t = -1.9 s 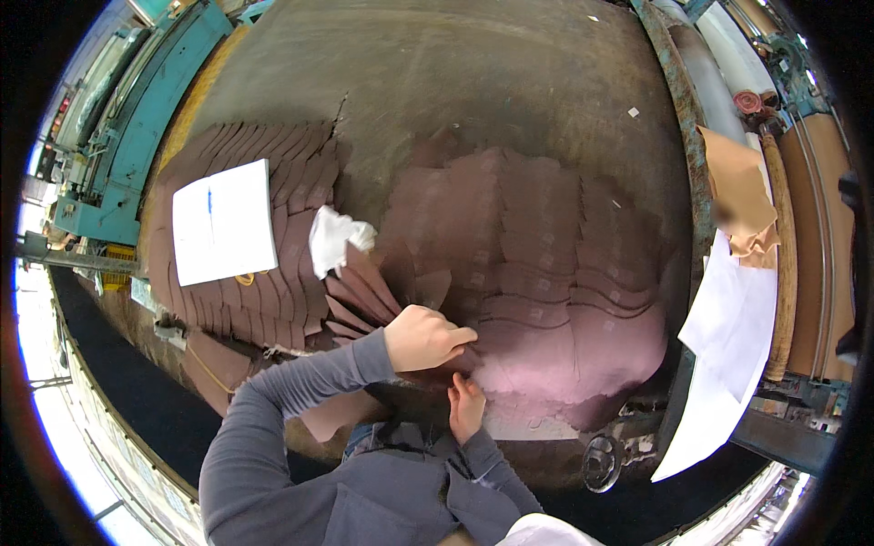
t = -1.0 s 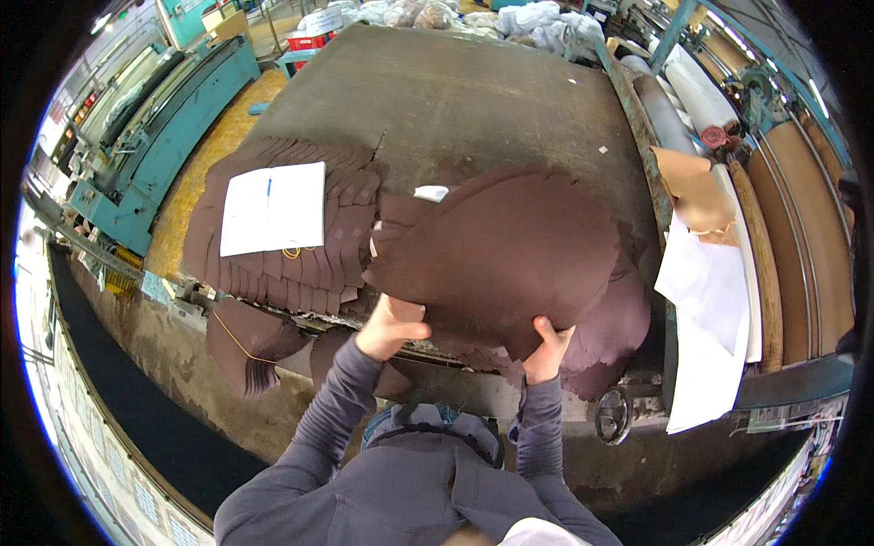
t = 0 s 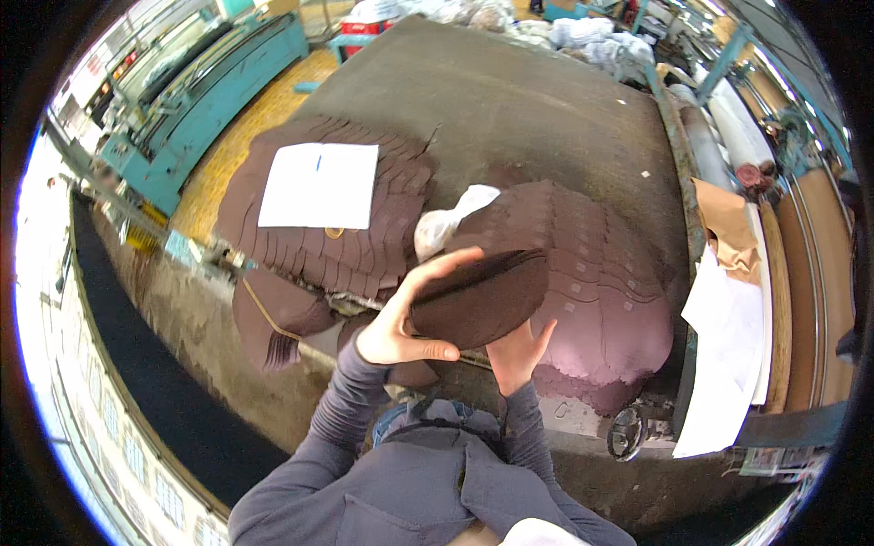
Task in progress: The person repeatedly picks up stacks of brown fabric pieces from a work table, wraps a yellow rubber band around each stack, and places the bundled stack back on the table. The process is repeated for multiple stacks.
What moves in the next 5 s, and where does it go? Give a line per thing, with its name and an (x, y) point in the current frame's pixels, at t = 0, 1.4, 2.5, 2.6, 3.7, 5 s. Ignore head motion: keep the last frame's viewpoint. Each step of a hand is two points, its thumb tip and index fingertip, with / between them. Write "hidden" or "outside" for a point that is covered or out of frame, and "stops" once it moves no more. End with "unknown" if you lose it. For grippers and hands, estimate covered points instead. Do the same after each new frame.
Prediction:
stack of brown fabric pieces: (481, 298) (379, 340) hidden hidden (556, 323) (556, 323)
stack of brown fabric pieces: (631, 293) (631, 293) (616, 311) (619, 312) (643, 322) (537, 344)
left hand: (469, 356)/(466, 264) (376, 392)/(360, 352) (632, 255)/(619, 248) (631, 253)/(617, 245) (644, 331)/(642, 316) (480, 308)/(492, 310)
right hand: (557, 316)/(520, 287) (418, 385)/(396, 350) (612, 377)/(614, 376) (611, 378)/(612, 377) (630, 363)/(625, 351) (569, 367)/(565, 350)

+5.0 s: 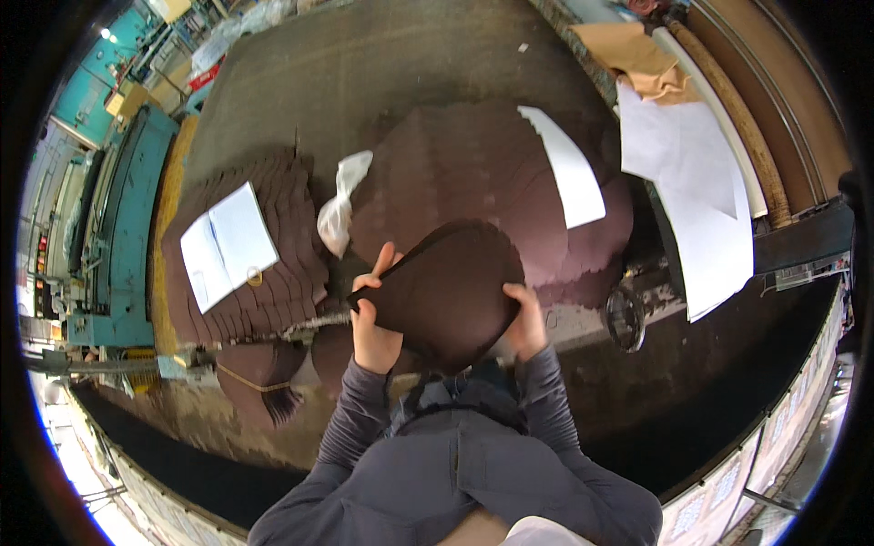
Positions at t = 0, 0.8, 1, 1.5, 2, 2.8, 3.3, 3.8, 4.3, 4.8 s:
stack of brown fabric pieces: (448, 293) (365, 376) (353, 364) (356, 356) (367, 373) stops
stack of brown fabric pieces: (519, 184) (519, 184) (519, 184) (519, 184) (519, 184) (510, 182) (475, 227) (406, 236) (391, 293) (283, 373)
left hand: (359, 297)/(379, 288) (362, 412)/(347, 399) (360, 402)/(339, 394) (377, 400)/(333, 378) (370, 277)/(366, 263) (504, 130)/(493, 123) (470, 216)/(483, 187) (367, 256)/(338, 231) (368, 304)/(332, 260) (269, 376)/(271, 362)
right hand: (513, 288)/(504, 270) (401, 367)/(404, 340) (383, 358)/(379, 332) (409, 369)/(372, 343) (529, 242)/(556, 221) (532, 229)/(550, 221) (505, 265)/(515, 229) (547, 268)/(528, 222) (465, 230)/(452, 205) (484, 320)/(498, 303)

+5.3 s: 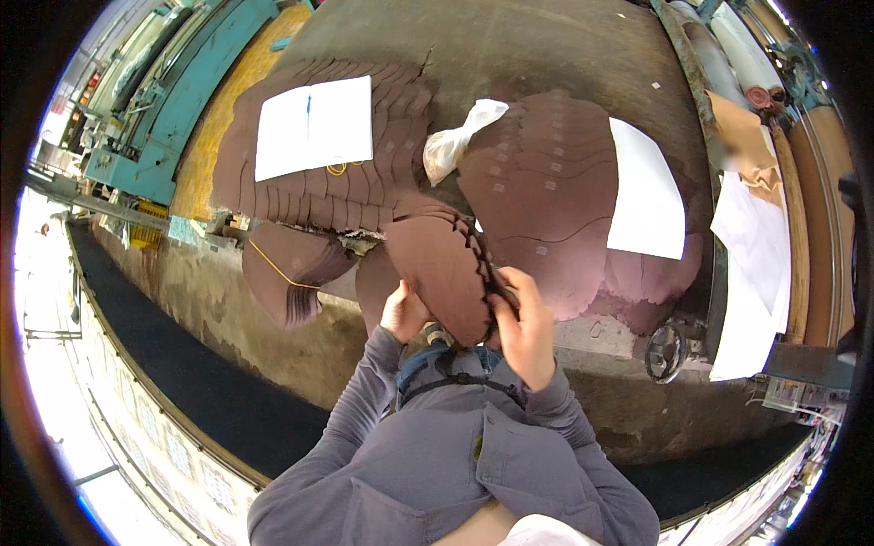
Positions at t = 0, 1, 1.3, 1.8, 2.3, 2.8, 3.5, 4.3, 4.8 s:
stack of brown fabric pieces: (444, 270) (433, 265) (385, 244) (399, 298) (406, 296) stops
stack of brown fabric pieces: (567, 191) (567, 191) (567, 191) (567, 191) (567, 191) (561, 213) (558, 197) (579, 205) (523, 225)
left hand: (399, 280)/(429, 266) (409, 298)/(397, 246) (352, 304)/(314, 246) (384, 352)/(376, 339) (367, 324)/(360, 308) (505, 181)/(512, 176) (582, 109)/(567, 104) (586, 213)/(579, 177) (467, 263)/(459, 187)
right hand: (497, 298)/(499, 273) (574, 280)/(534, 237) (481, 247)/(465, 204) (411, 268)/(410, 251) (506, 254)/(522, 238) (578, 279)/(587, 280) (564, 269)/(584, 271) (595, 259)/(605, 239) (616, 240)/(586, 205)

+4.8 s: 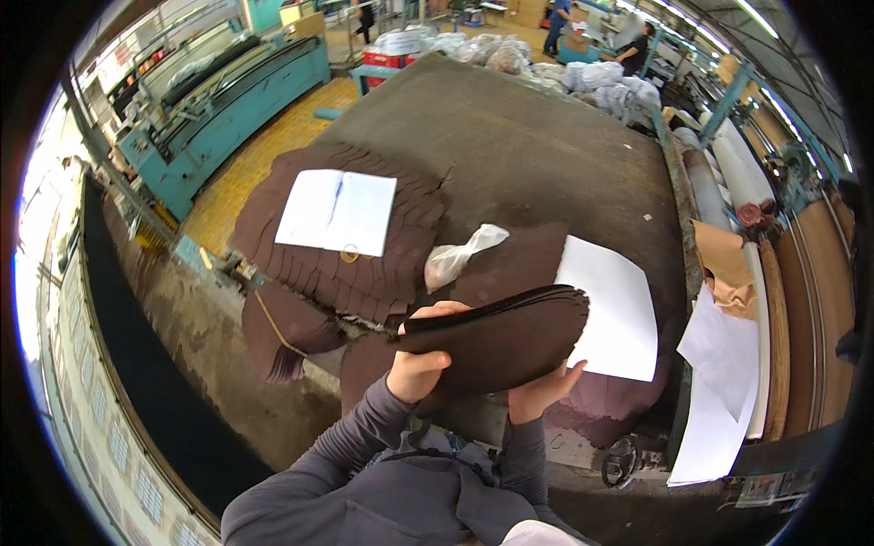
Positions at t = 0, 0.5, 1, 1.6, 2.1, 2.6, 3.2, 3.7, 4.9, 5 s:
stack of brown fabric pieces: (498, 339) (381, 379) (376, 376) (369, 363) stops
stack of brown fabric pieces: (516, 266) (516, 266) (516, 266) (516, 266) (507, 298) (513, 300) (531, 313) (588, 292) (499, 248) (493, 253)
left hand: (447, 359)/(453, 300) (346, 406)/(336, 402) (370, 426)/(349, 390) (434, 357)/(423, 337) (458, 314)/(457, 312) (457, 306)/(455, 306) (489, 307)/(474, 282) (545, 293)/(539, 266) (462, 268)/(417, 226) (452, 287)/(402, 230)
right hand: (578, 359)/(557, 328) (421, 350)/(426, 340) (398, 381)/(419, 349) (529, 339)/(537, 332) (571, 246)/(572, 250) (564, 281)/(560, 279) (534, 343)/(544, 330) (607, 330)/(629, 319) (658, 330)/(652, 300) (626, 323)/(618, 281)

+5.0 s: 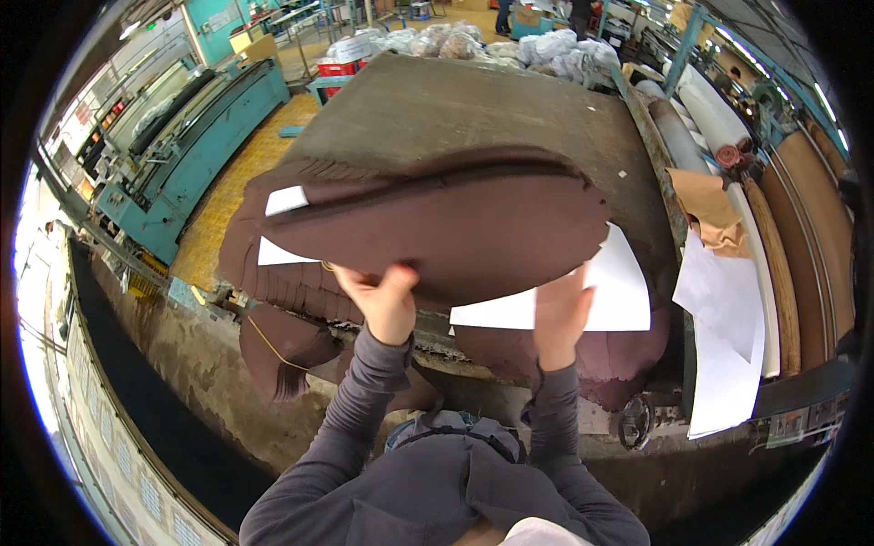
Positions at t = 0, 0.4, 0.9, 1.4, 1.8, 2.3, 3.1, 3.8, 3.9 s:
stack of brown fabric pieces: (444, 229) (366, 321) (369, 377) (387, 373) (378, 378) (383, 379) stops
large white paper sheet: (594, 287) (594, 287) (594, 287) (594, 287) (594, 287) (528, 273) (660, 260) (717, 332) (717, 332)
left hand: (410, 270)/(357, 225) (324, 337)/(300, 289) (345, 403)/(345, 399) (371, 420)/(367, 421) (348, 382)/(369, 385) (344, 395)/(348, 390) (329, 323)/(325, 315) (403, 312)/(402, 305) (402, 315)/(401, 310)
right hand: (605, 278)/(591, 237) (531, 281)/(504, 242) (409, 389)/(414, 363) (428, 381)/(435, 358) (407, 373)/(430, 352) (489, 319)/(483, 320) (671, 333)/(673, 321) (682, 247)/(670, 244) (674, 242)/(661, 241)

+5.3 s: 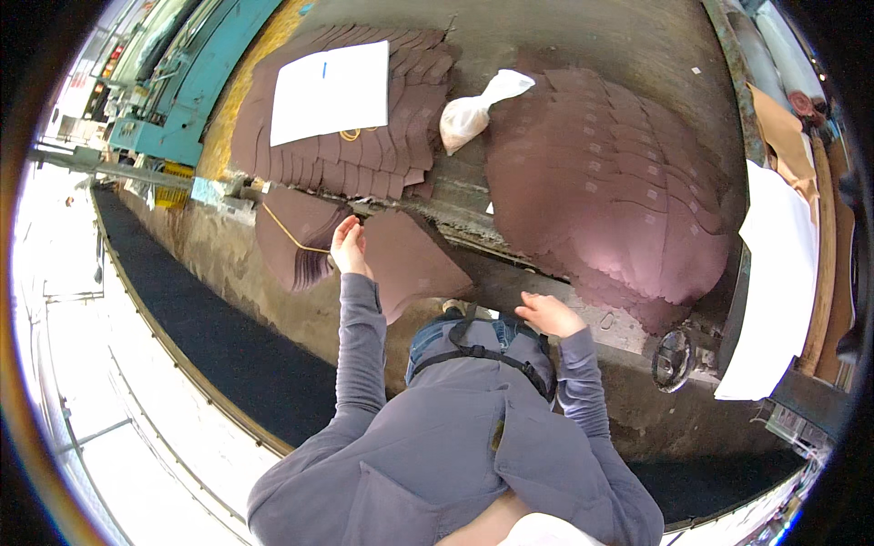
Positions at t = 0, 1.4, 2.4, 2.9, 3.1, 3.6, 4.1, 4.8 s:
stack of brown fabric pieces: (683, 205) (683, 205) (691, 202) (694, 180) (697, 161) (690, 124) (586, 158) (533, 239)
left hand: (356, 226)/(350, 217) (402, 204)/(403, 192) (679, 130)/(663, 124) (667, 117)/(642, 107) (665, 112)/(638, 100) (619, 123)/(604, 103) (510, 185)/(501, 153) (487, 201)/(541, 180)
right hand: (517, 309)/(524, 298) (693, 265)/(709, 270) (675, 292)/(680, 291) (683, 244)/(700, 246) (692, 200)/(706, 206) (670, 177)/(682, 185) (602, 221)/(584, 196) (596, 238)/(581, 221)

